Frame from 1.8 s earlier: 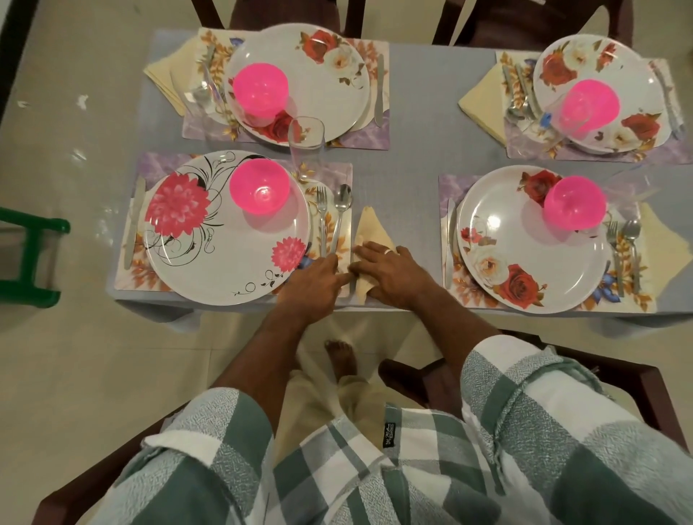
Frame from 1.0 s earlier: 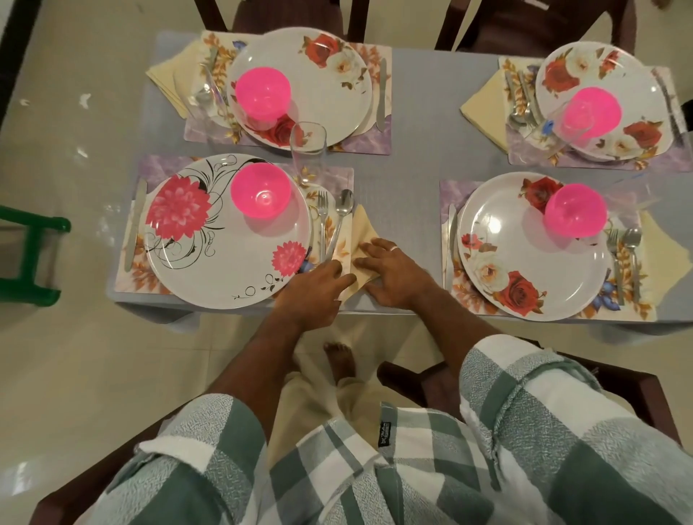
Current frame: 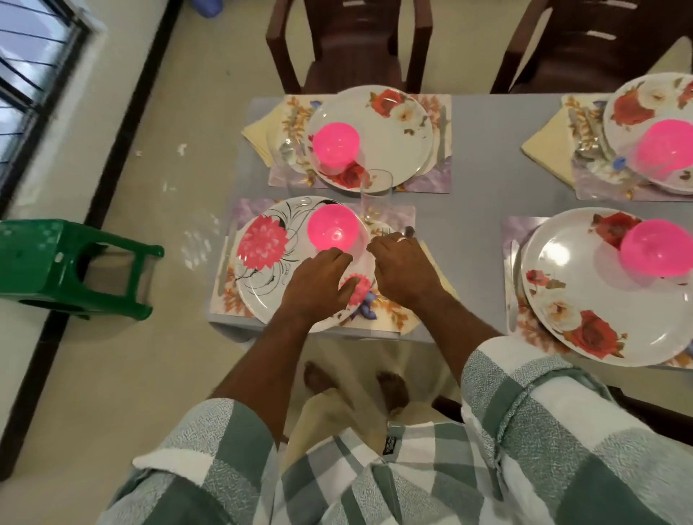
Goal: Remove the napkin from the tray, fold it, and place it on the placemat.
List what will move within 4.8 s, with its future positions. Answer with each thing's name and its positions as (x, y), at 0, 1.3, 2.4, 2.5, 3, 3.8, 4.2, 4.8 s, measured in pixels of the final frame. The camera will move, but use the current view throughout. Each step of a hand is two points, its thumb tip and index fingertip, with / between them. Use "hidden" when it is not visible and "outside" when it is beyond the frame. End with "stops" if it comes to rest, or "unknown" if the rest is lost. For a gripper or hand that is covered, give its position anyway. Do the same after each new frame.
left hand: (354, 280)/(346, 265) (210, 189)/(217, 157) (222, 132)/(249, 113) (232, 125)/(259, 109) (275, 116)/(302, 117) (335, 116)/(348, 118) (332, 119)/(342, 121) (285, 103)/(294, 110)
right hand: (384, 265)/(375, 254) (266, 203)/(271, 173) (248, 151)/(288, 135) (253, 149)/(291, 132) (273, 163)/(305, 146) (256, 144)/(290, 144) (248, 147)/(271, 143) (256, 141)/(280, 146)

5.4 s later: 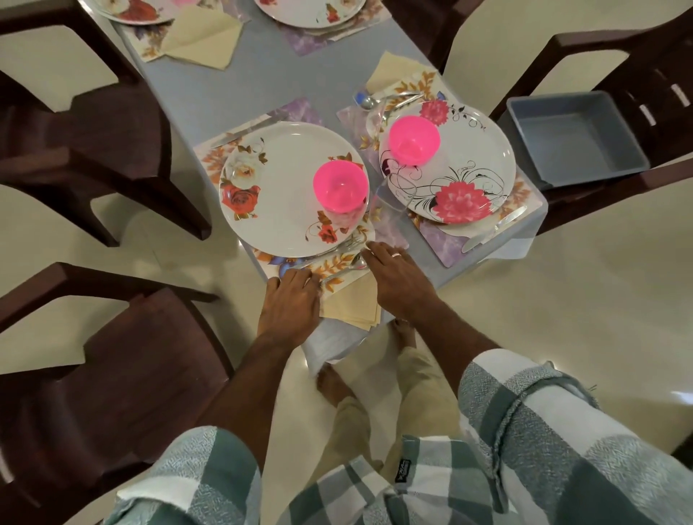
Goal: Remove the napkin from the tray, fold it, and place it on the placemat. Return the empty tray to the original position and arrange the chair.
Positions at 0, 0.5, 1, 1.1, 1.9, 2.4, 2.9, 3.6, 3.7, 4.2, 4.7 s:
grey plastic tray: (576, 139) (576, 139) (576, 139) (576, 139) (576, 139) (576, 139) (575, 135) (611, 114) (633, 97) outside outside
left hand: (316, 294)/(314, 279) (371, 265)/(360, 235) (544, 238)/(532, 203) (581, 225)/(569, 193) (622, 126)/(607, 114) (588, 110)/(572, 110) (549, 136)/(539, 132) (546, 104)/(543, 106) (559, 85)/(552, 87) outside/(692, 63) outside
right hand: (386, 283)/(368, 254) (443, 266)/(429, 232) (575, 249)/(583, 210) (606, 240)/(618, 200) (689, 155)/(690, 130) (664, 128)/(658, 109) (636, 140)/(639, 127) outside/(685, 114) outside outside outside

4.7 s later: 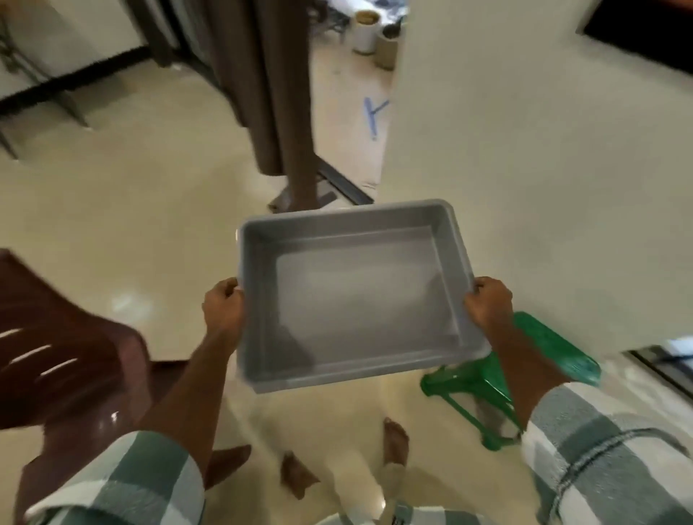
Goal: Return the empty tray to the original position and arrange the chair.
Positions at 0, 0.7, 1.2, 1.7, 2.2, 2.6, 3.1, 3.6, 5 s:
grey plastic tray: (360, 294) (491, 359) (494, 363) (487, 370) (636, 385) stops
left hand: (238, 298)/(250, 289) (455, 294)/(459, 290) (486, 309)/(488, 302) (490, 318)/(493, 310) (511, 330)/(502, 306) (458, 288)/(446, 259) (249, 267)/(220, 248) (57, 275)/(9, 279) outside
right hand: (470, 299)/(468, 292) (638, 436)/(648, 438) (623, 428)/(636, 430) (607, 430)/(620, 432) (590, 401)/(623, 382) (501, 307)/(509, 271) (279, 260)/(266, 224) (86, 257)/(42, 239) outside

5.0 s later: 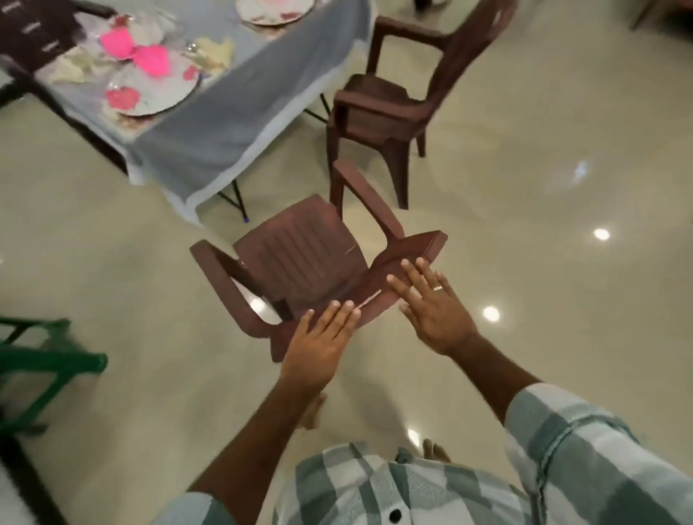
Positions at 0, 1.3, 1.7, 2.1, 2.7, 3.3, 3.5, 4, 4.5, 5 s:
brown plastic armchair: (319, 276) (282, 218) (272, 229) stops
left hand: (334, 341)/(350, 312) (304, 250)/(301, 203) (344, 209)/(326, 182) (436, 129)/(421, 103) (517, 33)/(507, 20) (479, 53)/(467, 50) (464, 61)/(453, 41) (470, 57)/(459, 31) (482, 29)/(464, 22) outside
right hand: (405, 304)/(395, 275) (371, 193)/(342, 166) (382, 172)/(353, 155) (458, 103)/(435, 85) (539, 19)/(519, 3) (519, 4)/(501, 5) outside/(494, 8) (507, 26)/(487, 6) (503, 11)/(482, 1) outside

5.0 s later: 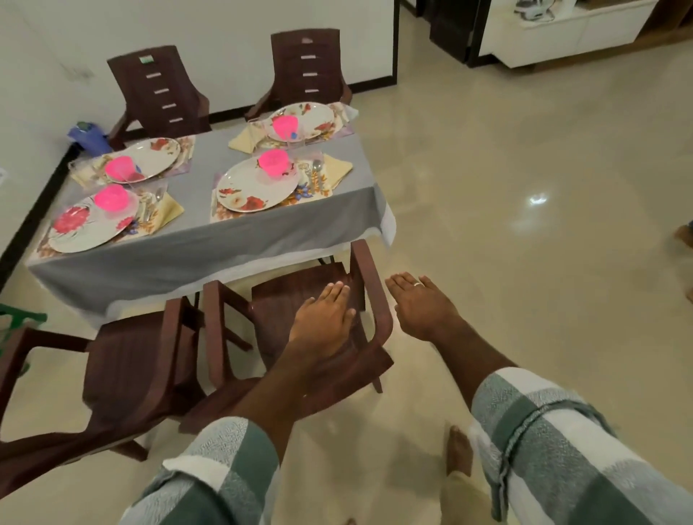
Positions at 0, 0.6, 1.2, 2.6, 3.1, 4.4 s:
brown plastic armchair: (309, 84) (309, 84) (309, 84) (309, 84) (313, 88) (299, 108)
left hand: (352, 306)/(345, 283) (404, 172)/(388, 161) (387, 78)/(374, 75) (325, 13)/(314, 20) (326, 28)/(316, 32) (305, 36)/(298, 39)
right hand: (397, 302)/(389, 272) (432, 165)/(419, 147) (404, 73)/(391, 63) (324, 11)/(310, 10) (309, 27)/(306, 32) (269, 35)/(271, 39)

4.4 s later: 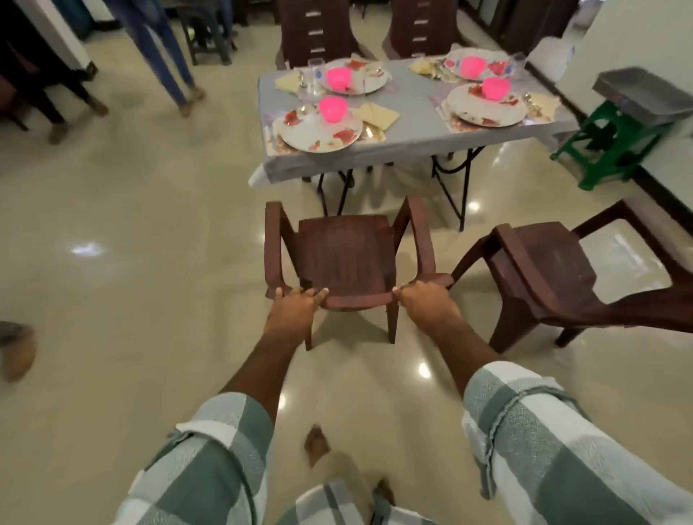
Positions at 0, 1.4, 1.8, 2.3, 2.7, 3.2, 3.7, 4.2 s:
brown plastic armchair: (346, 268) (361, 258) stops
brown plastic armchair: (563, 281) (563, 281) (590, 284) (603, 286) (597, 251) (592, 226) (605, 214) (645, 203)
left hand: (307, 309)/(325, 285) (672, 328)/(656, 303) outside outside outside/(680, 264) (654, 248)/(635, 235) (629, 239)/(611, 227) (654, 229)/(628, 213)
right hand: (405, 299)/(398, 294) outside outside outside outside outside/(677, 226) (682, 226)/(660, 217) (690, 222)/(675, 205)

